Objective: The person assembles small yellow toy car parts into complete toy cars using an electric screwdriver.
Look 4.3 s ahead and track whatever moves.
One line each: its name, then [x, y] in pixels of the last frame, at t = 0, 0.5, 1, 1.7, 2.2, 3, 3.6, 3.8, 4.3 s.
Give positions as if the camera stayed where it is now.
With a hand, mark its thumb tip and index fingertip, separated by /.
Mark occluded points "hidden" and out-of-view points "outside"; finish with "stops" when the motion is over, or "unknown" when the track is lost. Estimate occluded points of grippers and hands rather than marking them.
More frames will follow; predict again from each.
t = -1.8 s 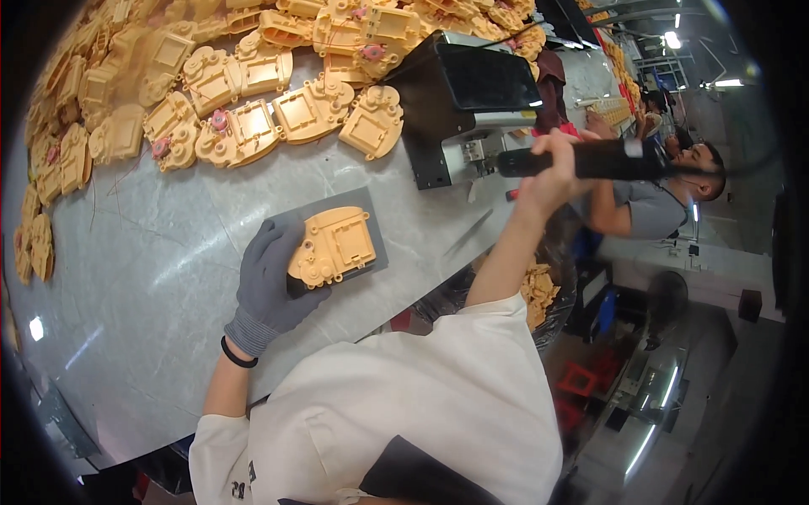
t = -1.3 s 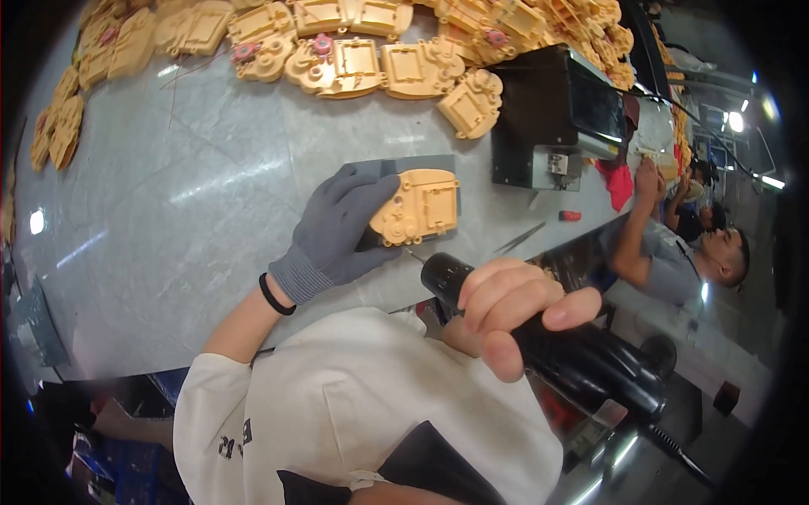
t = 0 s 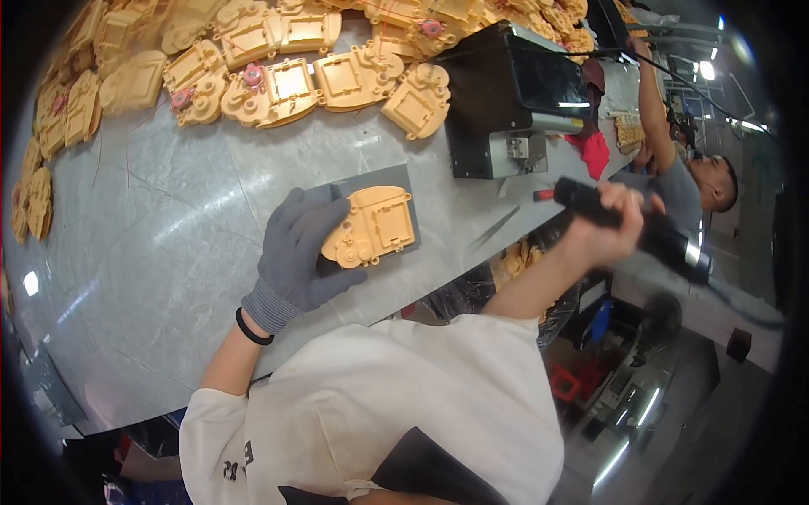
black electric screwdriver: [629, 230] [592, 266] [610, 171] [488, 233] [444, 201] [557, 224] [546, 244] [547, 246] [510, 254]
yellow toy car body: [370, 226] [367, 223] [360, 227] [364, 229] [362, 226] [174, 429] hidden hidden hidden
yellow toy car body: [39, 202] [39, 202] [39, 202] [39, 202] [39, 202] [39, 202] [48, 192] [71, 215] [279, 206]
left hand: [357, 268]/[345, 204] [356, 264]/[336, 193] [349, 267]/[332, 199] [358, 270]/[336, 198] [363, 269]/[337, 194] [175, 443]/[167, 429] [67, 200]/[41, 187] [103, 217]/[69, 216] [252, 250]/[273, 187]
right hand: [631, 201]/[656, 192] [574, 232]/[621, 209] [582, 147]/[607, 141] [401, 215]/[476, 153] [377, 191]/[428, 117] [573, 214]/[583, 190] [546, 232]/[567, 199] [532, 223]/[553, 208] [478, 238]/[509, 215]

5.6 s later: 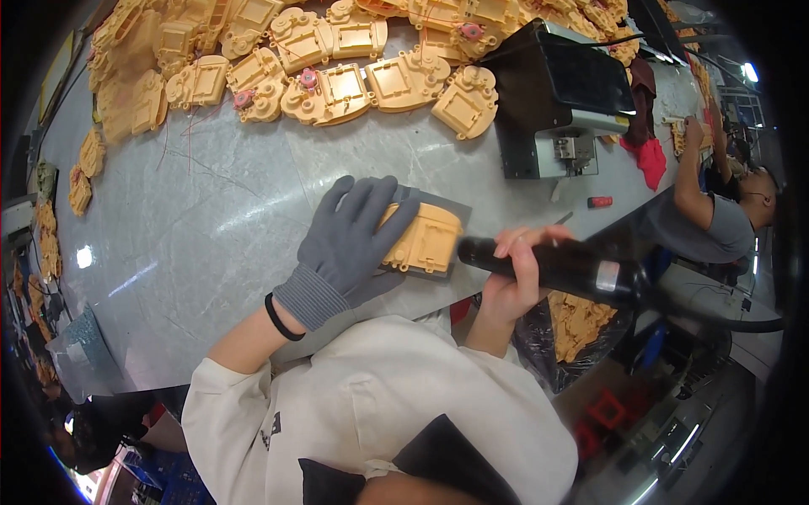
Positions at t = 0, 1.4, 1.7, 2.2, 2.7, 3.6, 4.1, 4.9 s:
black electric screwdriver: [550, 265] [557, 294] [543, 281] [538, 276] [529, 276] [518, 302] [661, 165] [517, 325]
yellow toy car body: [418, 237] [407, 216] [406, 217] [409, 218] [410, 217] [410, 216] [439, 223] [419, 214]
gray plastic assembly jig: [421, 232] [397, 210] [397, 210] [397, 210] [397, 210] [397, 210] [433, 213] [411, 204]
left hand: [393, 272]/[414, 199] [393, 255]/[385, 192] [395, 255]/[385, 193] [397, 256]/[387, 196] [396, 258]/[388, 196] [397, 256]/[386, 193] [413, 268]/[411, 212] [399, 261]/[401, 203]
right hand: [520, 245]/[554, 226] [486, 283]/[543, 247] [477, 267]/[521, 217] [480, 269]/[531, 230] [466, 267]/[515, 231] [432, 270]/[482, 243] [641, 139]/[665, 137] [459, 321]/[510, 292]

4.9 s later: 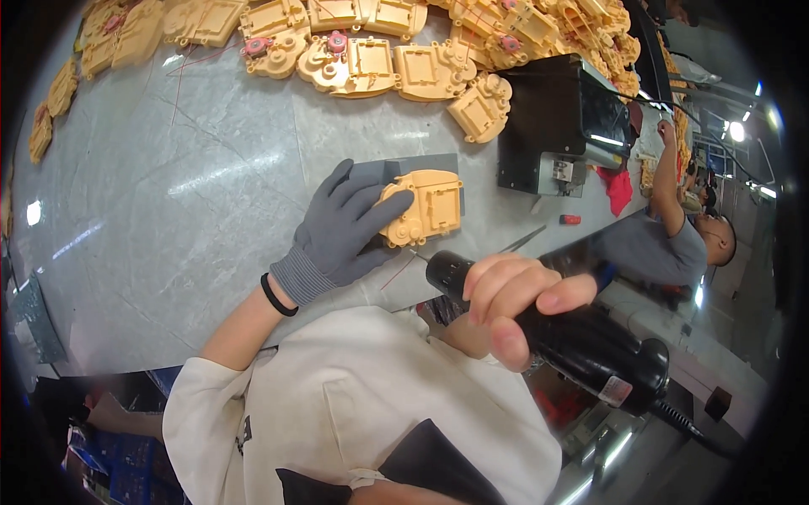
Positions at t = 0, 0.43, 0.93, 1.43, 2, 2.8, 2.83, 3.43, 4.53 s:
black electric screwdriver: [551, 328] [517, 319] [541, 301] [624, 215] [618, 225] [629, 267] [631, 273] [640, 245] [577, 218]
yellow toy car body: [421, 207] [422, 207] [416, 206] [416, 201] [415, 200] [401, 194] [401, 195] [402, 193] [414, 200]
left hand: [390, 252]/[408, 194] [394, 251]/[413, 194] [384, 249]/[403, 199] [385, 243]/[404, 193] [379, 239]/[401, 192] [368, 234]/[386, 187] [369, 234]/[386, 187] [368, 231]/[387, 185] [389, 241]/[380, 179]
right hand: [488, 322]/[552, 300] [433, 298]/[494, 280] [478, 300]/[533, 266] [609, 198]/[635, 195] [600, 199]/[621, 198] [633, 244]/[645, 251] [637, 248]/[648, 254] [632, 208]/[645, 216] [552, 205]/[589, 167]

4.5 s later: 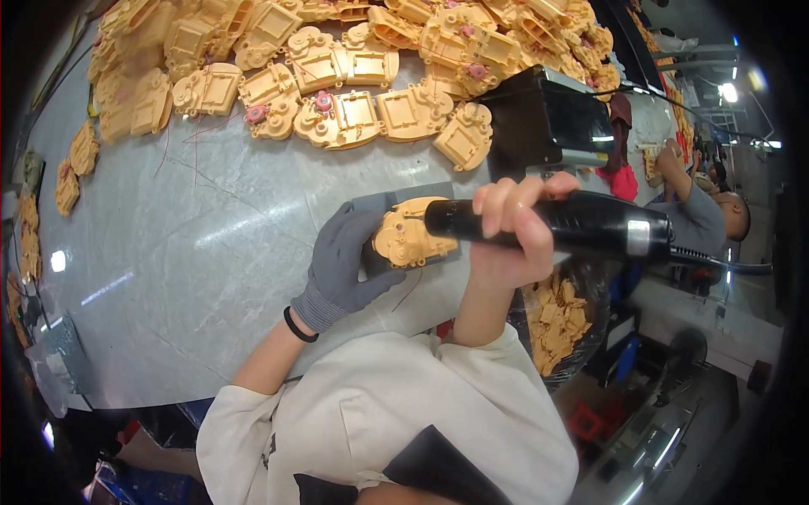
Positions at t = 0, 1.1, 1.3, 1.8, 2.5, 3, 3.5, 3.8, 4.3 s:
black electric screwdriver: [550, 223] [544, 212] [535, 203] [511, 170] [602, 285] [585, 236] [582, 253] [568, 269] [535, 240]
yellow toy car body: [413, 231] [417, 232] [418, 231] [418, 232] [384, 226] [200, 428] hidden hidden hidden
yellow toy car body: [67, 187] [67, 187] [67, 187] [67, 187] [67, 187] [67, 187] [67, 187] [82, 198] [238, 259]
left hand: [397, 271]/[380, 216] [403, 275]/[397, 224] [396, 272]/[400, 226] [400, 272]/[403, 226] [381, 251]/[366, 187] [200, 434]/[192, 427] [75, 191]/[50, 205] [92, 209]/[75, 210] [234, 280]/[222, 241]
right hand: [523, 215]/[555, 173] [492, 197]/[532, 166] [465, 196]/[510, 161] [420, 185]/[457, 147] [614, 277]/[637, 250] [587, 221]/[601, 202] [573, 234]/[591, 215] [558, 250]/[576, 233] [511, 233]/[535, 200]

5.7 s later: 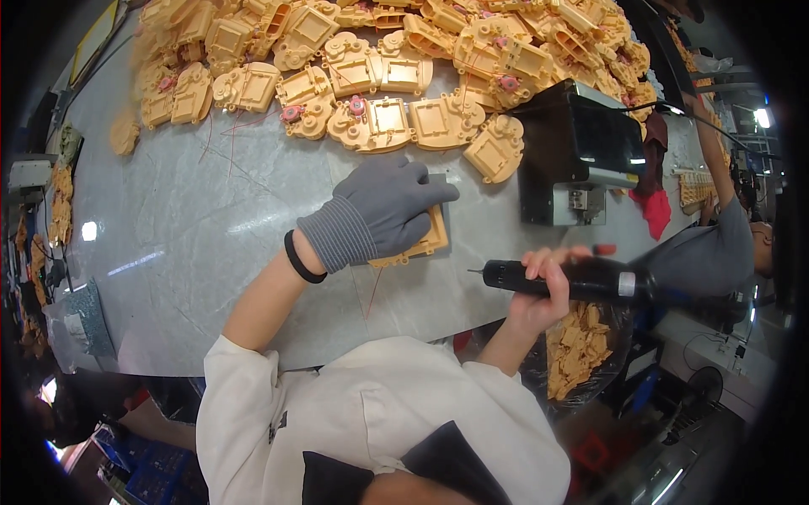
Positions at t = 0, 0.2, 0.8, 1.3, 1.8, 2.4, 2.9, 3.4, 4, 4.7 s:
black electric screwdriver: hidden [568, 278] [632, 308] [666, 223] [676, 259] [651, 269] [642, 239] [665, 232] [644, 273] [553, 299]
yellow toy car body: [411, 237] [417, 229] [414, 223] [402, 223] [432, 240] [433, 240] [428, 240] [421, 237] [427, 239] [429, 241]
gray plastic assembly jig: [399, 222] [398, 224] [426, 236] stops
left hand: [417, 214]/[448, 189] [421, 209]/[447, 186] [436, 233]/[456, 189] [389, 258]/[384, 205] [417, 269]/[412, 218] [419, 270]/[414, 218] [412, 270]/[406, 216] [407, 270]/[399, 213] [412, 271]/[405, 215] [416, 275]/[410, 214]

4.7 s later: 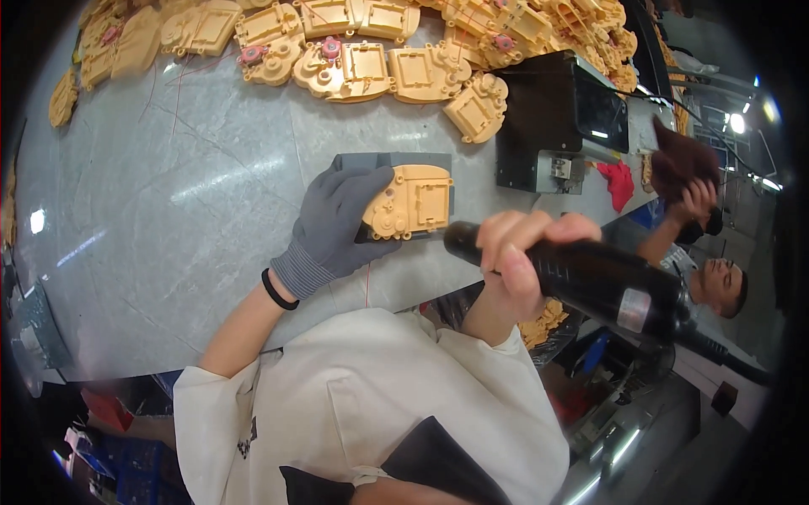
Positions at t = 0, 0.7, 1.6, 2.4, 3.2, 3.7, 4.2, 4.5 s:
black electric screwdriver: [569, 274] [625, 283] [554, 321] [543, 277] [601, 276] [563, 205] [555, 179] [554, 180]
yellow toy car body: [408, 202] [406, 204] [420, 206] [417, 205] [417, 207] [415, 209] [417, 202] [424, 215]
left hand: [390, 240]/[389, 171] [385, 239]/[387, 177] [391, 245]/[398, 174] [391, 250]/[395, 180] [392, 245]/[387, 176] [397, 248]/[393, 179] [404, 247]/[396, 169] [416, 221]/[397, 160]
right hand: [508, 256]/[560, 219] [615, 265]/[648, 248] [469, 302]/[541, 275] [477, 268]/[536, 223] [572, 253]/[619, 220] [475, 178]/[536, 135] [456, 153]/[523, 129] [506, 167]/[543, 133]

